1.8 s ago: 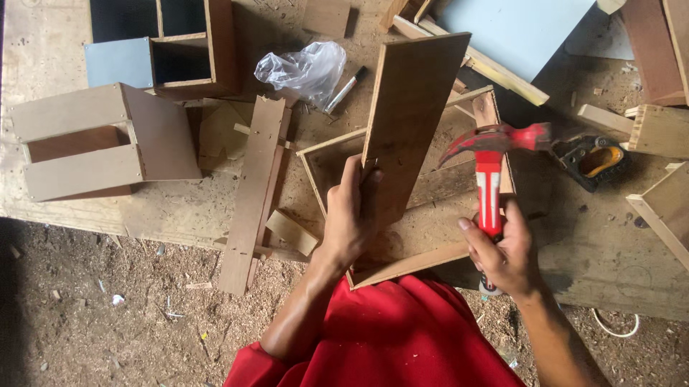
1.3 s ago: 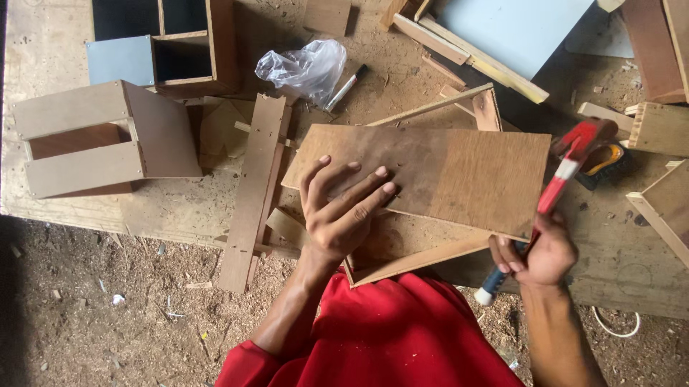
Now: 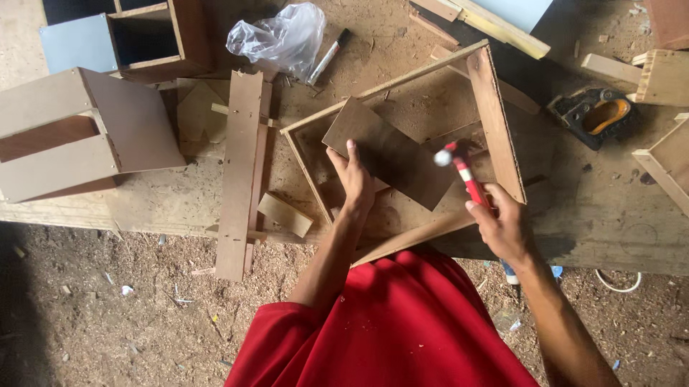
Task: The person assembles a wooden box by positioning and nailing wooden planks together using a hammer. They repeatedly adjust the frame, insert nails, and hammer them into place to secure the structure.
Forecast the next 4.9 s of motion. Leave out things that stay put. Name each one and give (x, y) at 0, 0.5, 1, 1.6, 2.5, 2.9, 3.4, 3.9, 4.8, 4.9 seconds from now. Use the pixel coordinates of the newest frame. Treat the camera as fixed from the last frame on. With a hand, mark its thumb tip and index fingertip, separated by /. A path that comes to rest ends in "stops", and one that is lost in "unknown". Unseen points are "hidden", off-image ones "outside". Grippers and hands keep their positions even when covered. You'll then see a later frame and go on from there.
red claw hammer: (476, 196) (449, 192) (436, 181) (440, 167) (514, 185) (541, 236) (599, 224) (577, 226) (523, 182) (518, 177)
dark-stained plywood board: (390, 154) (403, 168) (399, 154) (401, 147) (392, 168) (367, 247) (400, 270) (419, 249) (409, 160) (406, 147)
left hand: (349, 142)/(343, 133) (362, 156)/(367, 155) (355, 146)/(360, 143) (358, 143)/(366, 143) (314, 173)/(357, 154) (302, 228)/(314, 249) (273, 229)/(284, 197) (398, 259)/(421, 237) (380, 161)/(407, 148) (377, 148)/(406, 139)
right hand: (467, 206)/(471, 195) (443, 196)/(450, 200) (430, 187)/(438, 187) (426, 173)/(432, 169) (482, 199)/(489, 183) (504, 262)/(490, 241) (539, 249)/(525, 236) (541, 238)/(519, 230) (492, 176)/(506, 166) (500, 163)/(504, 162)

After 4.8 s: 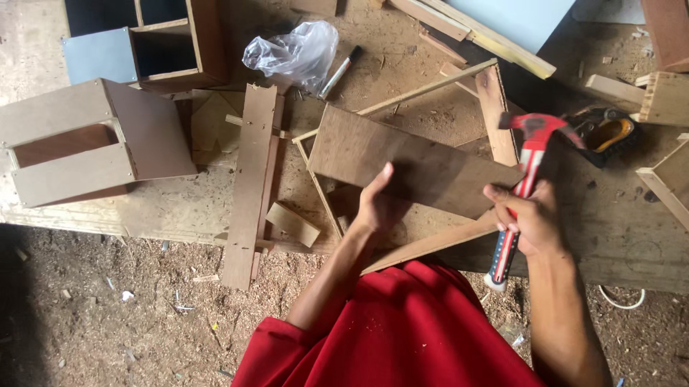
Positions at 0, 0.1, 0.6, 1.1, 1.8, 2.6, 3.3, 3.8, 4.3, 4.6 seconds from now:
red claw hammer: (524, 188) (519, 184) (486, 192) (460, 199) (533, 180) (463, 207) (500, 200) (458, 205) (529, 201) (524, 227)
dark-stained plywood board: (411, 167) (409, 154) (385, 122) (390, 126) (402, 141) (395, 156) (418, 161) (392, 163) (398, 184) (407, 194)
open wooden box frame: (411, 168) (411, 168) (411, 168) (411, 168) (411, 168) (411, 168) (411, 168) (411, 168) (411, 178) (411, 187)
left hand: (384, 168)/(409, 155) (380, 154)/(409, 146) (362, 128)/(392, 107) (360, 133)/(401, 118) (391, 136)/(415, 148) (402, 174)/(402, 165) (411, 202)/(410, 176) (350, 152)/(368, 148) (388, 154)/(375, 150) (411, 166)/(384, 147)
right hand: (493, 183)/(507, 173) (501, 170)/(505, 169) (475, 196)/(477, 182) (447, 199)/(450, 195) (480, 185)/(515, 155) (459, 205)/(465, 200) (476, 196)/(484, 200) (452, 211)/(456, 194) (510, 210)/(522, 205) (503, 234)/(517, 235)

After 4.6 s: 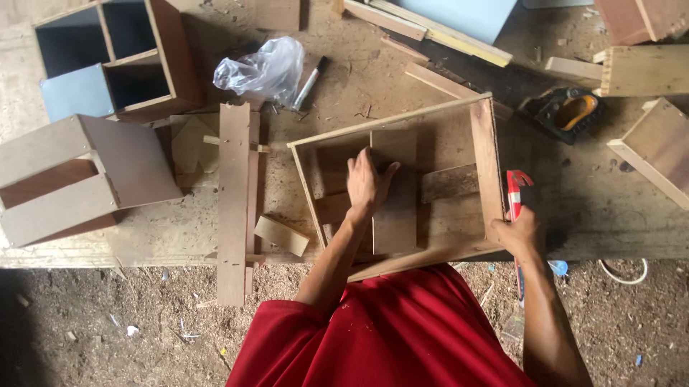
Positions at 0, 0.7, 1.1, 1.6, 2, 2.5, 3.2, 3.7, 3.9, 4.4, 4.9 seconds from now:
red claw hammer: (516, 213) (521, 219) (521, 226) (524, 219) (464, 196) (426, 188) (431, 188) (434, 188) (438, 192) (479, 197) (479, 198)
dark-stained plywood board: (395, 191) (393, 195) (392, 200) (393, 190) (393, 187) (395, 182) (395, 182) (395, 182) (397, 183) (396, 181) (415, 177)
white marker with black cap: (310, 84) (310, 84) (310, 84) (310, 84) (310, 84) (310, 84) (323, 76) (325, 61) stops
left hand: (396, 164)/(369, 149) (381, 180)/(365, 167) (381, 177)/(369, 164) (379, 172)/(366, 160) (380, 169)/(367, 157) (353, 165)/(346, 142) (308, 105)/(307, 108) (359, 162)/(364, 147) (392, 183)/(394, 176) (404, 184)/(402, 182) (409, 184)/(408, 181)
right hand: (496, 222)/(511, 221) (496, 224)/(508, 221) (498, 221)/(512, 217) (492, 220)/(510, 218) (444, 199)/(460, 196) (410, 198)/(430, 201) (415, 197)/(433, 205) (415, 198)/(435, 204) (421, 199)/(441, 204) (456, 199)/(467, 212) (454, 196)/(459, 205)

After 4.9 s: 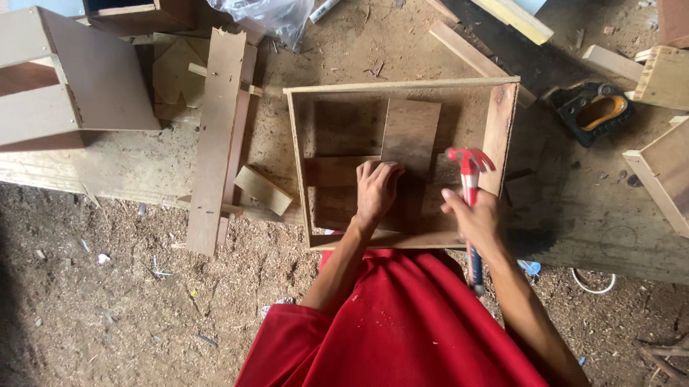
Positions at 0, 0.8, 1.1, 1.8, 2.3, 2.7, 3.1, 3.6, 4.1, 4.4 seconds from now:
red claw hammer: (470, 199) (436, 158) (437, 159) (426, 195) (440, 197) (440, 180) (430, 161) (429, 161) (435, 165) (421, 186)
dark-stained plywood board: (407, 164) (400, 165) (399, 167) (398, 168) (393, 169) (390, 175) stops
left hand: (399, 172)/(399, 168) (396, 172)/(400, 161) (396, 171)/(397, 160) (395, 174)/(393, 167) (393, 173)/(394, 165) (389, 173)/(386, 165) (385, 170)/(383, 161) (383, 173)/(381, 168) (381, 174)/(381, 172) (376, 172)/(378, 169)
right hand: (445, 192)/(447, 202) (413, 164)/(426, 153) (424, 157)/(428, 154) (417, 196)/(426, 188) (436, 206)/(444, 209) (427, 187)/(436, 198) (410, 175)/(426, 176) (407, 174)/(426, 177) (421, 172)/(435, 184) (414, 190)/(430, 196)

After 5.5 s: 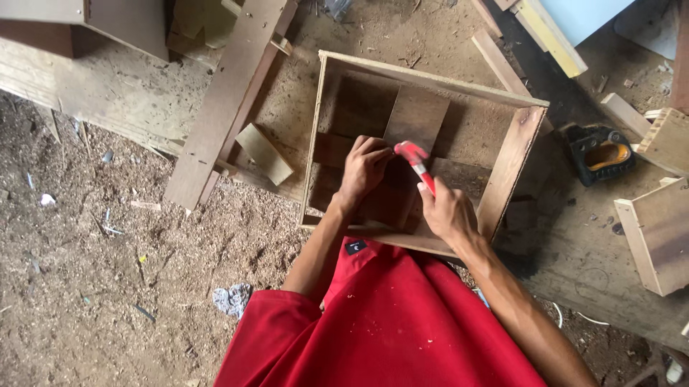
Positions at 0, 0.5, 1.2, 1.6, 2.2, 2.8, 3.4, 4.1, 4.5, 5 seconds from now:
red claw hammer: (427, 181) (425, 181) (431, 184) (426, 185) (428, 184) (427, 186) (428, 185) (431, 184) (431, 166) (417, 147)
left hand: (392, 156)/(393, 151) (392, 156)/(393, 152) (393, 157)/(392, 154) (392, 158)/(391, 157) (401, 162)/(393, 134) (404, 171)/(391, 132) (404, 171)/(385, 129) (397, 179)/(398, 137) (396, 184)/(393, 135) (400, 186)/(393, 127)
right hand: (423, 187)/(433, 193) (421, 187)/(432, 194) (423, 186)/(433, 194) (423, 189)/(434, 193) (423, 188)/(434, 194) (418, 190)/(428, 191) (423, 191)/(430, 194) (427, 191)/(432, 189) (437, 164)/(420, 163) (422, 134)/(402, 147)

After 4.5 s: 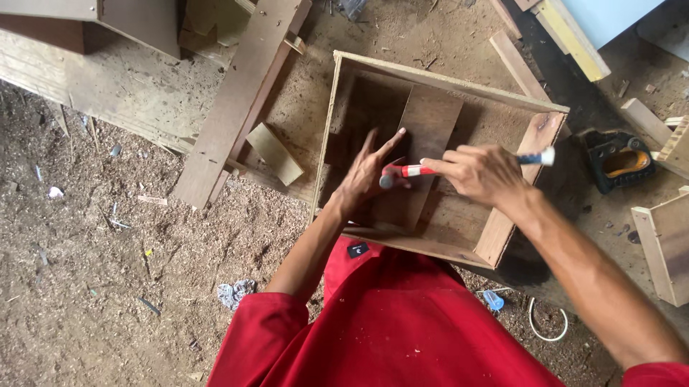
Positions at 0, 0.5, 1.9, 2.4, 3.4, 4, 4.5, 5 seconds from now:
red claw hammer: (441, 168) (428, 147) (454, 163) (445, 140) (516, 127) (444, 177) (444, 172) (443, 170)
left hand: (404, 184)/(404, 135) (408, 187)/(404, 126) (407, 191)/(399, 125) (405, 192)/(399, 123) (406, 179)/(393, 122) (408, 164)/(405, 130) (353, 13)/(355, 12) (358, 28)/(349, 23)
right hand: (448, 167)/(430, 164) (434, 135)/(412, 147) (453, 165)/(459, 170) (436, 153)/(460, 143) (513, 132)/(510, 152) (435, 182)/(439, 184) (432, 174)/(439, 176) (432, 174)/(441, 178)

